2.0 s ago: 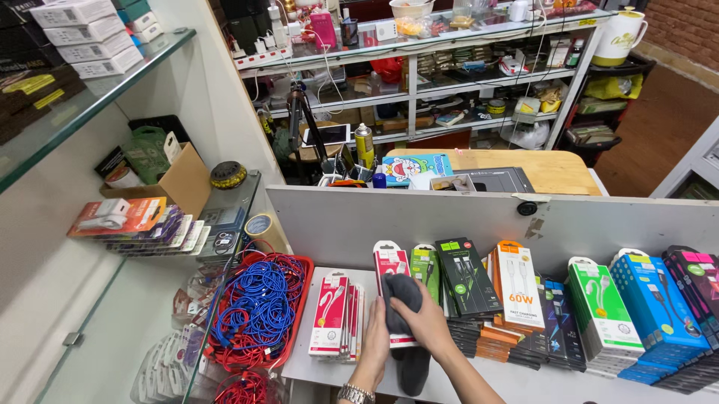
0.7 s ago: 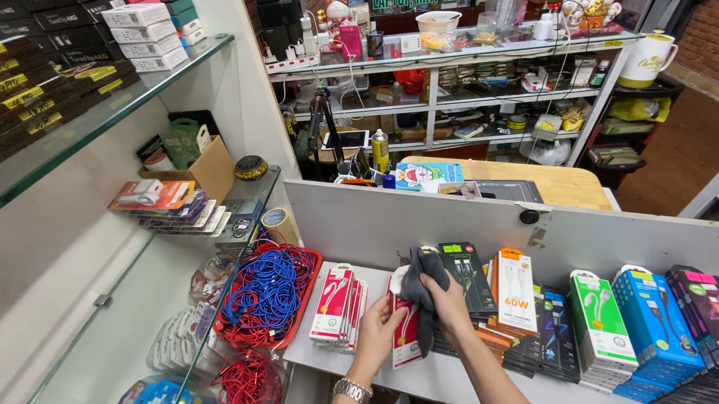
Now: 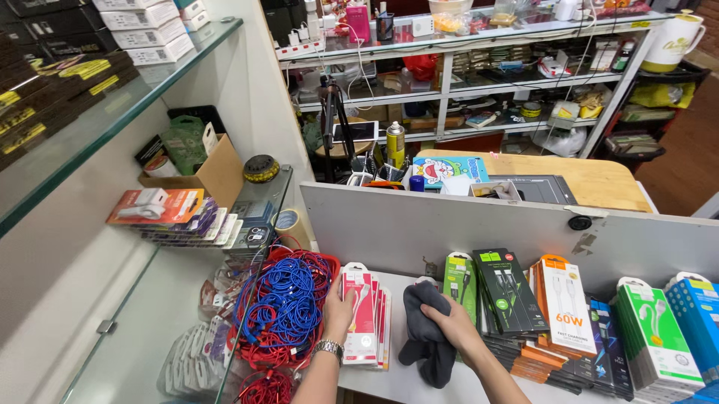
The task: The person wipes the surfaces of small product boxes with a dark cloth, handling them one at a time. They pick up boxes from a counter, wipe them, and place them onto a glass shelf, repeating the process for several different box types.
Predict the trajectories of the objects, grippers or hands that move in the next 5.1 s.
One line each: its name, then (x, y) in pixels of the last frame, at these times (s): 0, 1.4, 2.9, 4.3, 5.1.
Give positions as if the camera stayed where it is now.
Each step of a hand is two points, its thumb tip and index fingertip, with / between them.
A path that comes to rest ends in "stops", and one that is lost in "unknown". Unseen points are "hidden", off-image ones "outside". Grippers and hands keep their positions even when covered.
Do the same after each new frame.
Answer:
dark grey cloth: (427, 332) (453, 325) (460, 313) (411, 338) (411, 338)
red and white cable box: hidden (419, 305) (440, 331) (352, 305) (366, 308)
left hand: (353, 289)/(339, 275) (421, 328)/(399, 326) (450, 328)/(442, 313) (343, 292)/(334, 281) (347, 309)/(340, 312)
right hand: (424, 307)/(426, 300) (453, 296)/(460, 292) (459, 290)/(456, 281) (396, 292)/(402, 276) (371, 316)/(383, 309)

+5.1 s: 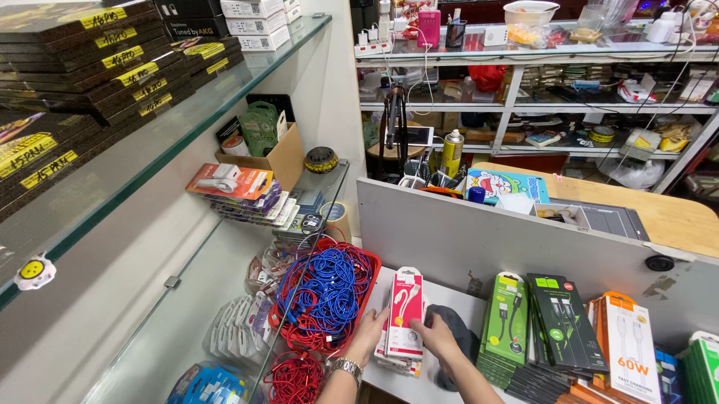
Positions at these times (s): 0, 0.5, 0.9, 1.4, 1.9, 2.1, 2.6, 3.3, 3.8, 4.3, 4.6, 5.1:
red and white cable box: (404, 313) (400, 291) hidden hidden hidden hidden hidden hidden hidden hidden hidden hidden
stack of red and white cable boxes: (404, 319) (400, 297) (395, 304) (393, 299) (407, 305) (404, 320) (371, 378) outside outside outside outside outside
left hand: (386, 310)/(377, 312) (395, 308)/(389, 291) (396, 334)/(388, 302) (396, 324)/(380, 291) (394, 301)/(400, 315) (387, 320)/(396, 320) (348, 380)/(367, 361) outside outside outside outside outside
right hand: (411, 322)/(422, 317) (405, 323)/(417, 296) (405, 338)/(414, 292) (406, 321)/(410, 284) (414, 288)/(401, 296) (416, 303)/(400, 305) (382, 360)/(365, 353) outside outside outside outside outside

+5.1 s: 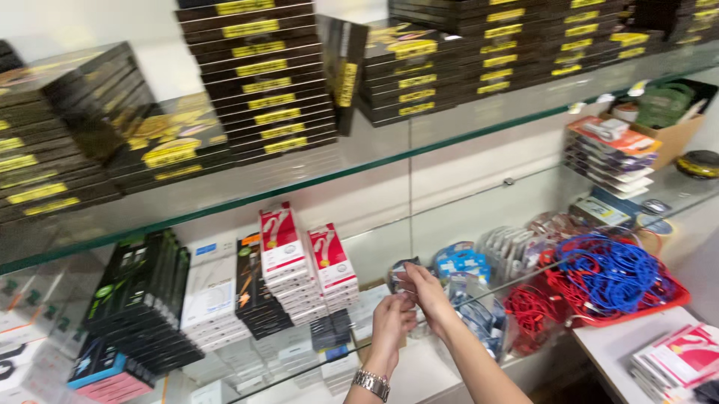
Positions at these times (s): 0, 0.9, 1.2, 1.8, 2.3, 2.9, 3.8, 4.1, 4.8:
small stack of red and white cable boxes: (680, 361) (680, 361) (717, 375) (718, 374) outside (674, 333) (425, 274) (359, 266) (325, 258)
left hand: (401, 297)/(409, 297) (610, 355)/(606, 351) (635, 359)/(605, 350) (667, 384)/(654, 381) (666, 365)/(672, 369) (638, 343)/(624, 322) (410, 280)/(414, 275) (330, 305)/(338, 301) (334, 306)/(349, 310)
right hand: (410, 268)/(404, 267) (680, 384)/(670, 386) (693, 398)/(677, 403) (672, 403)/outside (699, 388)/outside (656, 355)/(644, 338) (436, 292)/(427, 278) (370, 275)/(362, 267) (337, 265)/(337, 258)

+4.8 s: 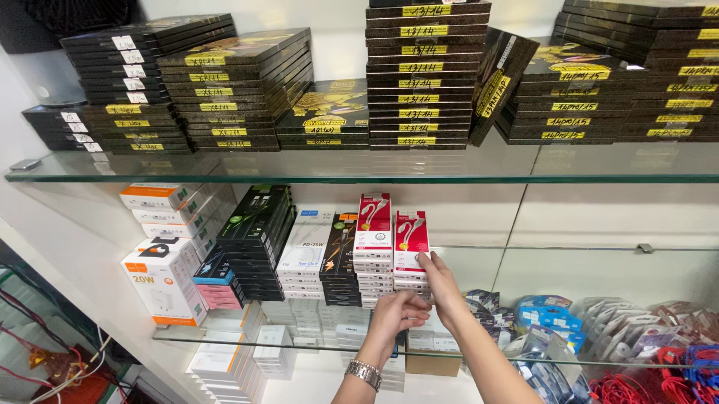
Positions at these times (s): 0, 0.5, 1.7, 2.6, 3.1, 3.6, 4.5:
small stack of red and white cable boxes: (410, 247) (409, 241) (415, 266) stops
left hand: (407, 293)/(421, 302) (408, 276)/(425, 289) (503, 299)/(514, 312) outside outside outside outside
right hand: (421, 255)/(421, 251) (419, 257)/(428, 242) (526, 295)/(528, 287) outside outside outside outside

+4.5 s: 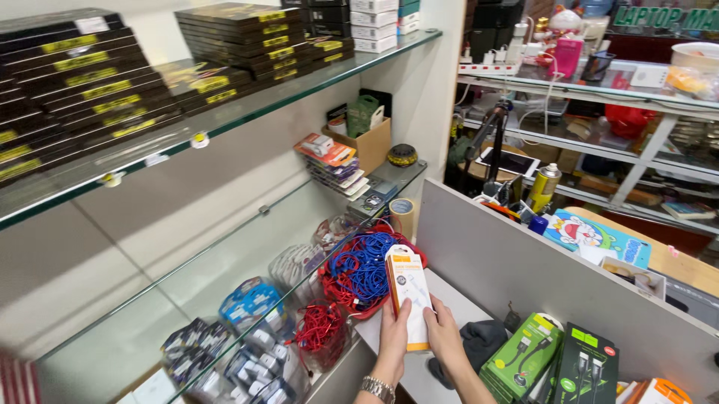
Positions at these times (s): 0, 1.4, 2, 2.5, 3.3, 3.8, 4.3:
bunch of red and orange-white cable boxes: (408, 296) outside outside outside outside outside outside
left hand: (402, 301)/(402, 293) outside outside outside outside outside outside
right hand: (427, 308)/(428, 292) (16, 374)/(35, 353) outside/(7, 344) outside (33, 366)/(30, 372) (50, 369)/(57, 365) (113, 334)/(113, 336)

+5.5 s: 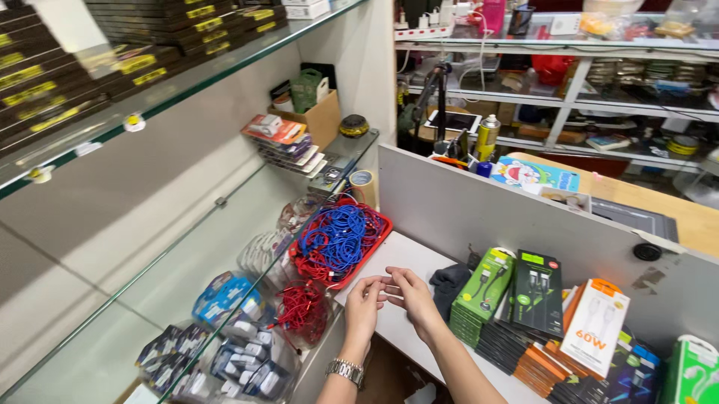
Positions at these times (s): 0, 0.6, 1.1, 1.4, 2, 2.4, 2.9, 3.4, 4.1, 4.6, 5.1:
dark grey cloth: (447, 286) (444, 285) (441, 288) (478, 281) (518, 330) (454, 275) (503, 255) (491, 232) (455, 245) (475, 267) (542, 283)
green cable box: (485, 282) (485, 282) (485, 282) (485, 282) (478, 292) (465, 250) (458, 269) (462, 275) (440, 221) (431, 242) (422, 301)
left hand: (378, 282)/(383, 279) (436, 297)/(439, 299) (440, 275)/(439, 281) (476, 246)/(482, 248) (473, 300)/(460, 294) (441, 270)/(463, 278) (454, 264)/(469, 272) (462, 287)/(473, 270) (425, 223)/(449, 228) (420, 229)/(436, 237) (421, 299)/(414, 284)
right hand: (396, 272)/(386, 270) (459, 283)/(463, 284) (456, 281)/(471, 272) (475, 282)/(492, 275) (534, 310)/(545, 305) (450, 289)/(474, 276) (513, 257)/(530, 255) (505, 238)/(520, 241) (457, 281)/(452, 248) (487, 282)/(493, 255) (566, 295)/(574, 292)

